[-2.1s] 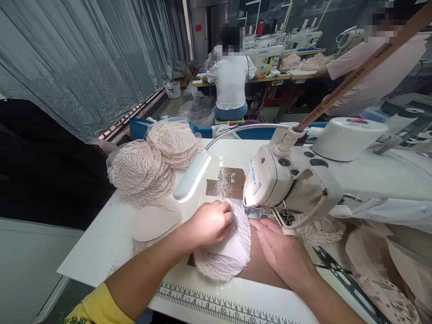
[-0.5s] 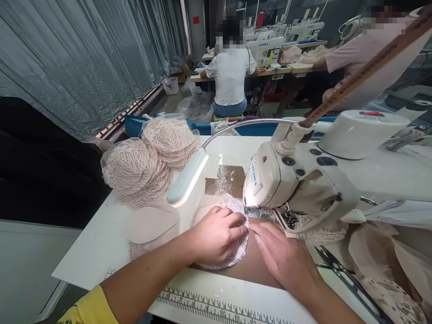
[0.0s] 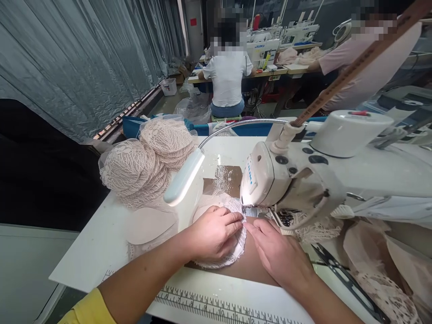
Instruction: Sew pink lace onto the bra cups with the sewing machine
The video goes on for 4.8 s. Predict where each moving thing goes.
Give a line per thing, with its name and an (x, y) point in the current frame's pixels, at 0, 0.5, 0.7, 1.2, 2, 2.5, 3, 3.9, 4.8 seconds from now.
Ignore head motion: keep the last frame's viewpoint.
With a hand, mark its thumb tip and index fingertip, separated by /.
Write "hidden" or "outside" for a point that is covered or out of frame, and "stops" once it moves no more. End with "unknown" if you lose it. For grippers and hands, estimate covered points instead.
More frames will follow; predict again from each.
pink bra cup with lace: (219, 230) (219, 222) (220, 218) (219, 213) (219, 212) (220, 211) (219, 211) (219, 208) (218, 207)
left hand: (236, 239)/(246, 225) (239, 233)/(246, 219) (241, 231)/(246, 219) (239, 225)/(244, 216) (240, 236)/(245, 228) (240, 232)/(246, 222) (240, 229)/(244, 220) (233, 224)/(227, 228) (234, 223)/(233, 226)

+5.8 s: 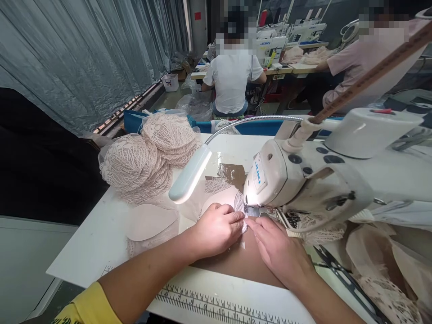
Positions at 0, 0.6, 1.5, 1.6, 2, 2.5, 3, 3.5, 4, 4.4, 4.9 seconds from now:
pink bra cup with lace: (220, 205) (219, 203) (216, 201) (216, 201) (218, 201) (215, 191) (212, 183) (202, 186) stops
pink bra cup with lace: (151, 223) (151, 223) (151, 223) (151, 223) (151, 223) (151, 223) (151, 223) (151, 223) (157, 279) (232, 273) (241, 262)
left hand: (243, 231)/(243, 226) (243, 239)/(246, 221) (241, 233)/(239, 228) (240, 228)/(238, 227) (242, 233)/(246, 223) (237, 217)/(241, 208) (224, 201)/(228, 191) (188, 204)/(185, 189) (146, 262)/(140, 258) (228, 261)/(234, 233) (236, 232)/(229, 226)
right hand: (263, 230)/(246, 219) (263, 235)/(248, 229) (251, 224)/(244, 224) (254, 228)/(244, 224) (261, 235)/(246, 223) (260, 233)/(243, 220) (260, 232)/(244, 224) (261, 234)/(244, 224) (254, 235)/(244, 225) (261, 245)/(253, 246) (252, 244)/(246, 243)

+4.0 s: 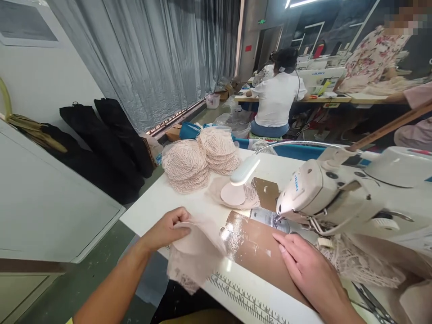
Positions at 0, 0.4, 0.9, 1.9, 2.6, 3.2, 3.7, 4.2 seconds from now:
pink bra cup with lace: (196, 247) (257, 271) (266, 266) (261, 266) (252, 247) (247, 236) (246, 233) (246, 233)
left hand: (192, 229)/(187, 226) (257, 254)/(264, 235) (266, 236)/(260, 229) (272, 245)/(276, 239) (266, 232)/(279, 224) (265, 236)/(272, 234) (264, 234)/(277, 231) (267, 242)/(281, 239)
right hand: (284, 245)/(274, 236) (292, 252)/(283, 253) (281, 251)/(275, 250) (285, 245)/(276, 234) (286, 241)/(278, 230) (293, 249)/(278, 235) (291, 251)/(274, 234) (293, 248)/(277, 237)

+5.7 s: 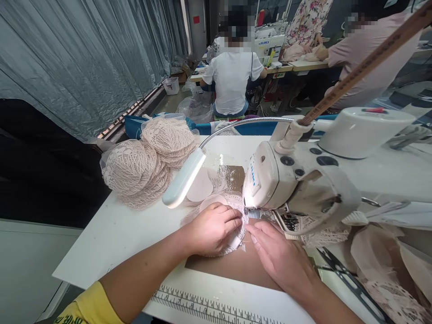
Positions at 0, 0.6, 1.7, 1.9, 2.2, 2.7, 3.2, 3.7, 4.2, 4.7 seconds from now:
pink bra cup with lace: (217, 225) (219, 224) (222, 222) (222, 222) (221, 223) (219, 224) (218, 223) (221, 223) (221, 221) (221, 217)
left hand: (234, 235)/(245, 223) (215, 202)/(199, 211) (225, 229)/(224, 224) (224, 228)/(220, 225) (217, 219)/(206, 219) (242, 234)/(247, 227) (241, 234)/(249, 222) (239, 229)/(247, 219) (239, 225)/(246, 218) (236, 222)/(243, 213)
right hand: (259, 235)/(245, 224) (250, 247)/(239, 235) (253, 240)/(243, 235) (259, 240)/(246, 235) (247, 249)/(239, 244) (249, 249)/(239, 245) (262, 234)/(246, 220) (261, 229)/(248, 218) (260, 231)/(247, 220) (263, 235)/(245, 222)

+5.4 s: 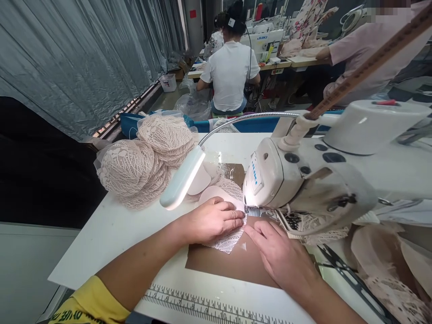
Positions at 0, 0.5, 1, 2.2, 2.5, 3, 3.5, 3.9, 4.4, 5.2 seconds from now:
pink bra cup with lace: (220, 215) (221, 214) (222, 214) (222, 209) (222, 209) (222, 208) (222, 208) (223, 209) (222, 206) (221, 200)
left hand: (233, 230)/(245, 224) (242, 235)/(248, 217) (245, 241)/(246, 214) (237, 233)/(232, 235) (240, 237)/(234, 237) (235, 245)/(241, 241) (235, 247)/(241, 245) (241, 231)/(247, 221) (240, 228)/(248, 218) (235, 221)/(246, 215)
right hand: (269, 240)/(245, 229) (267, 233)/(246, 217) (267, 241)/(248, 231) (252, 254)/(240, 243) (247, 255)/(238, 246) (248, 258)/(237, 248) (261, 249)/(242, 240) (261, 250)/(245, 246) (263, 246)/(246, 236) (266, 231)/(248, 215)

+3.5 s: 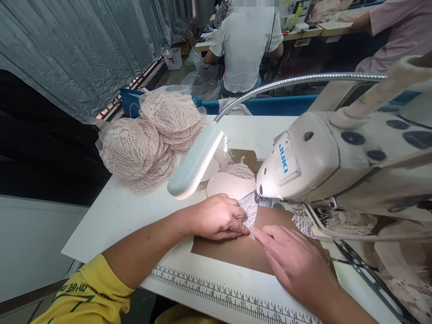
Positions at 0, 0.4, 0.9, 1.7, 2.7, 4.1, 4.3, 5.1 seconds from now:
pink bra cup with lace: (232, 196) (232, 197) (231, 194) (230, 188) (234, 225) (228, 219) (227, 206) (225, 203)
left hand: (244, 237)/(249, 234) (252, 221)/(258, 211) (250, 218)/(259, 208) (245, 210)/(257, 205) (250, 244)/(235, 215) (240, 245)/(246, 231) (230, 229)/(239, 224) (242, 232)/(240, 229)
right hand: (272, 241)/(252, 230) (273, 242)/(254, 236) (274, 237)/(256, 226) (279, 222)/(259, 205) (275, 222)/(258, 209) (268, 235)/(258, 233) (274, 245)/(264, 247) (265, 234)/(257, 235)

